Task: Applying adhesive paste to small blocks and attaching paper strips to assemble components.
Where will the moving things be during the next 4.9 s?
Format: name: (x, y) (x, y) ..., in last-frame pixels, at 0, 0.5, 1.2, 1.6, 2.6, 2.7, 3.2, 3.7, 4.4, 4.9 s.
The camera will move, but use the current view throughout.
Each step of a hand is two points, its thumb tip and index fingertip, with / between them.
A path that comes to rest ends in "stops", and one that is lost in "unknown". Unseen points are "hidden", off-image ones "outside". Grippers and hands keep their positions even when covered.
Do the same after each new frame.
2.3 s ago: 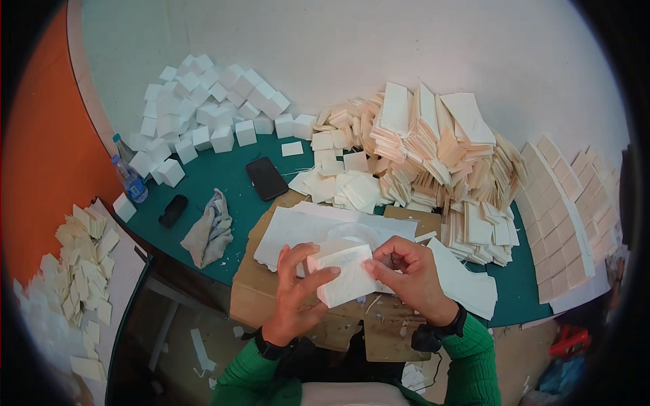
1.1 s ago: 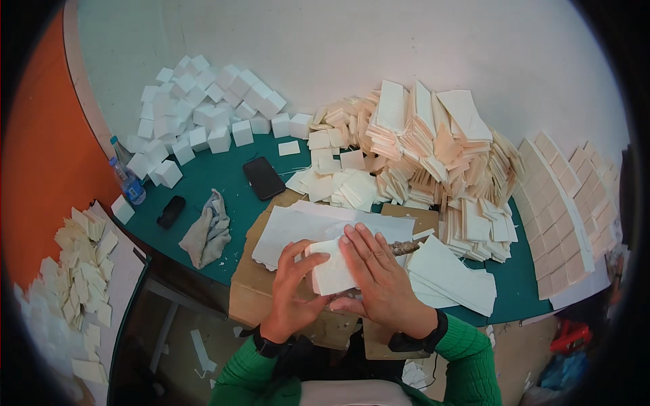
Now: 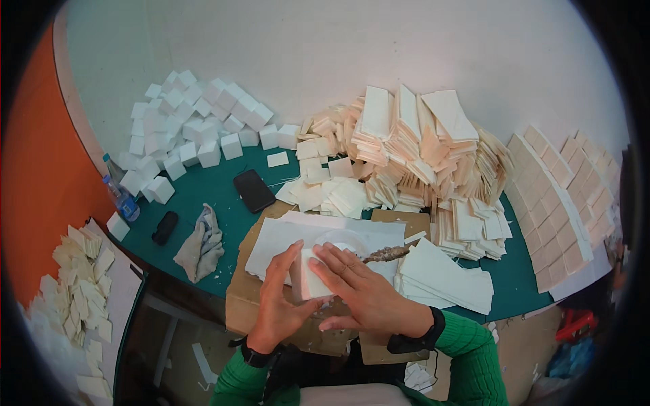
white paper-covered foam block: (313, 274) (294, 263) (280, 248) (292, 245) (328, 262) (329, 263) (328, 263) (328, 266) stops
cream paper square: hidden (352, 193) (348, 193) (373, 196) (336, 276) (336, 276) (336, 275) (336, 279) (330, 276) (330, 273)
left hand: (325, 298)/(303, 244) (302, 287)/(277, 240) (255, 247)/(287, 235) (267, 248)/(299, 236) (295, 268)/(328, 250) (296, 269)/(329, 250) (297, 269)/(331, 252) (300, 270)/(333, 253) (300, 272)/(336, 257) (300, 274)/(336, 259)
right hand: (320, 328)/(315, 261) (370, 196)/(369, 187) (358, 192)/(367, 188) (392, 198)/(398, 197) (362, 275)/(368, 274) (362, 275)/(368, 275) (361, 276)/(369, 276) (360, 278)/(372, 280) (339, 311)/(338, 285) (324, 326)/(325, 283)

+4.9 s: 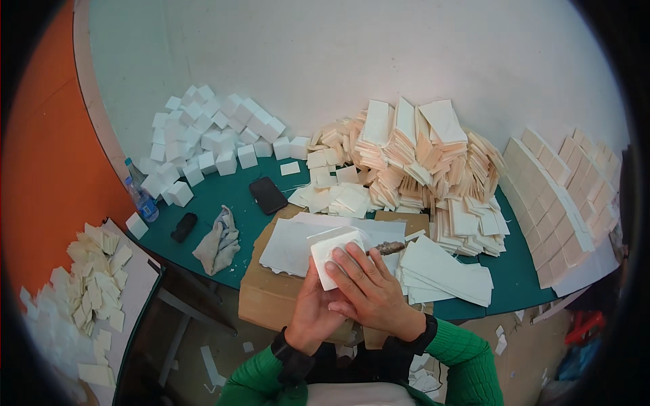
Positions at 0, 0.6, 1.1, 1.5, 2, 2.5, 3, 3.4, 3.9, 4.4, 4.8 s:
white paper-covered foam block: (334, 255) (338, 258) (348, 266) (351, 270) (350, 268) (346, 266) (347, 266) (345, 267) (331, 266) (333, 266) (341, 264)
cream paper square: (335, 260) (338, 264) (352, 276) (354, 282) (352, 280) (348, 274) (348, 273) (345, 278) (327, 270) (331, 269) (340, 271)
left hand: (309, 260)/(341, 249) (316, 262)/(346, 251) (323, 263)/(353, 254) (327, 265)/(356, 256) (323, 263)/(353, 256) (319, 262)/(351, 255) (320, 261)/(353, 254) (321, 264)/(353, 257) (312, 264)/(352, 257) (312, 266)/(345, 253) (316, 264)/(348, 251)
right hand: (329, 307)/(330, 264) (331, 306)/(335, 260) (351, 282)/(348, 232) (354, 276)/(348, 240) (359, 273)/(352, 237) (355, 288)/(354, 247) (369, 278)/(372, 233) (379, 272)/(369, 246) (364, 295)/(372, 239) (354, 288)/(378, 226) (331, 293)/(359, 227)

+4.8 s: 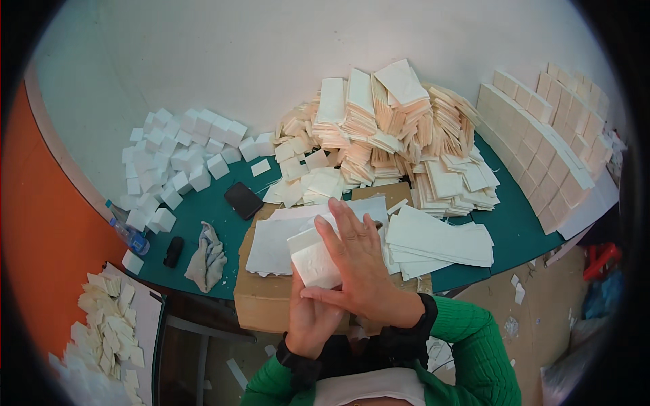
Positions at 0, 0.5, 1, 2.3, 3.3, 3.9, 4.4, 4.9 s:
white paper-covered foam block: (315, 258) (318, 257) (324, 256) (337, 260) (561, 123) (554, 122) stops
cream paper square: (316, 265) (322, 266) (332, 265) hidden hidden hidden hidden hidden
left hand: (293, 262)/(323, 241) (300, 264)/(328, 246) (296, 260)/(317, 240) (354, 291)/(301, 231) (297, 287)/(266, 248) (292, 285)/(264, 248) unknown
right hand: (310, 290)/(319, 219) (309, 275)/(328, 202) (335, 241)/(357, 174) (370, 298)/(379, 220) (561, 128)/(572, 131) (555, 126)/(563, 130) (555, 126)/(562, 128) (576, 104)/(577, 94)

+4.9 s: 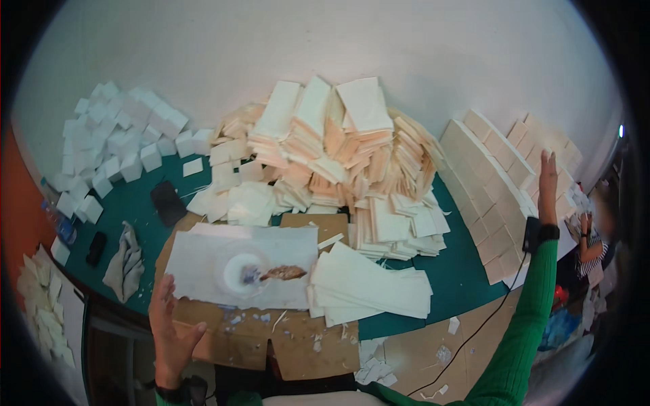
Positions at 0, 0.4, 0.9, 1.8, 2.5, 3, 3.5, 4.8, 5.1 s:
left hand: (206, 332)/(167, 281) (188, 342)/(149, 294) (177, 359)/(138, 313) (198, 362)/(184, 326) (199, 362)/(181, 324) (198, 364)/(175, 322) (201, 364)/(175, 319) (188, 302)/(200, 274) (167, 239)/(205, 229)
right hand: (544, 160)/(550, 152) (425, 242)/(358, 234) (362, 295)/(327, 256) (336, 373)/(337, 357) (355, 369)/(377, 353) (357, 372)/(379, 343) (352, 364)/(349, 353) (286, 268)/(288, 266) (252, 231)/(253, 227)

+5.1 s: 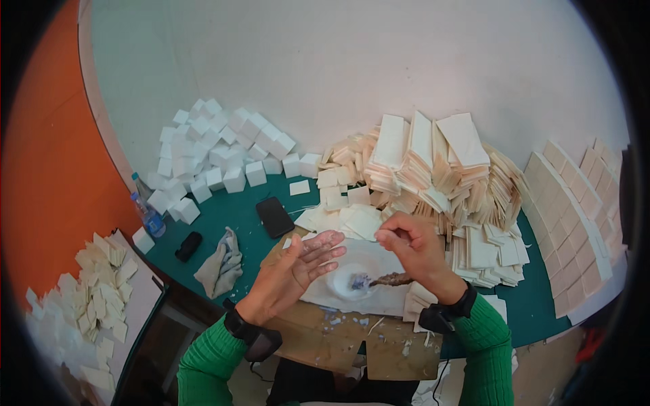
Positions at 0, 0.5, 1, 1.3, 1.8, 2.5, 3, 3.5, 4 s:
left hand: (303, 237)/(332, 236) (337, 237)/(368, 239) (371, 271)/(381, 228) (375, 271)/(385, 224) (367, 246)/(390, 217) unknown
right hand: (378, 240)/(379, 237) (378, 242)/(378, 232) (384, 237)/(386, 231) (388, 233)/(390, 226) (395, 225)/(397, 219) (391, 232)/(395, 223) (391, 234)/(394, 228) (387, 231)/(389, 225) (388, 236)/(392, 229)

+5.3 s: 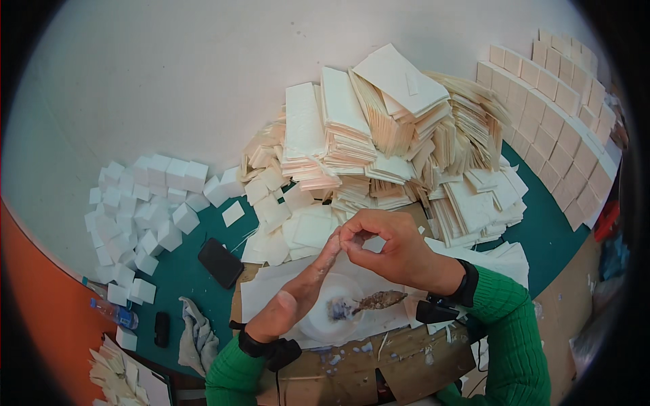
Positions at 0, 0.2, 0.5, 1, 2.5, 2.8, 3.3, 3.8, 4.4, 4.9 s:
left hand: (278, 295)/(338, 240) (240, 255)/(325, 230) (242, 254)/(327, 234) (271, 293)/(339, 243) (300, 319)/(314, 229) (349, 331)/(314, 233) (342, 302)/(302, 230) (349, 307)/(304, 230) (305, 276)/(289, 227) (225, 232)/(285, 210)
right hand: (348, 248)/(345, 239) (348, 241)/(345, 231) (347, 241)/(344, 231) (347, 248)/(349, 239) (350, 248)/(340, 238) (346, 260)/(343, 254) (352, 272)/(341, 262) (350, 269)/(340, 260) (364, 244)/(357, 245) (367, 238)/(362, 240)

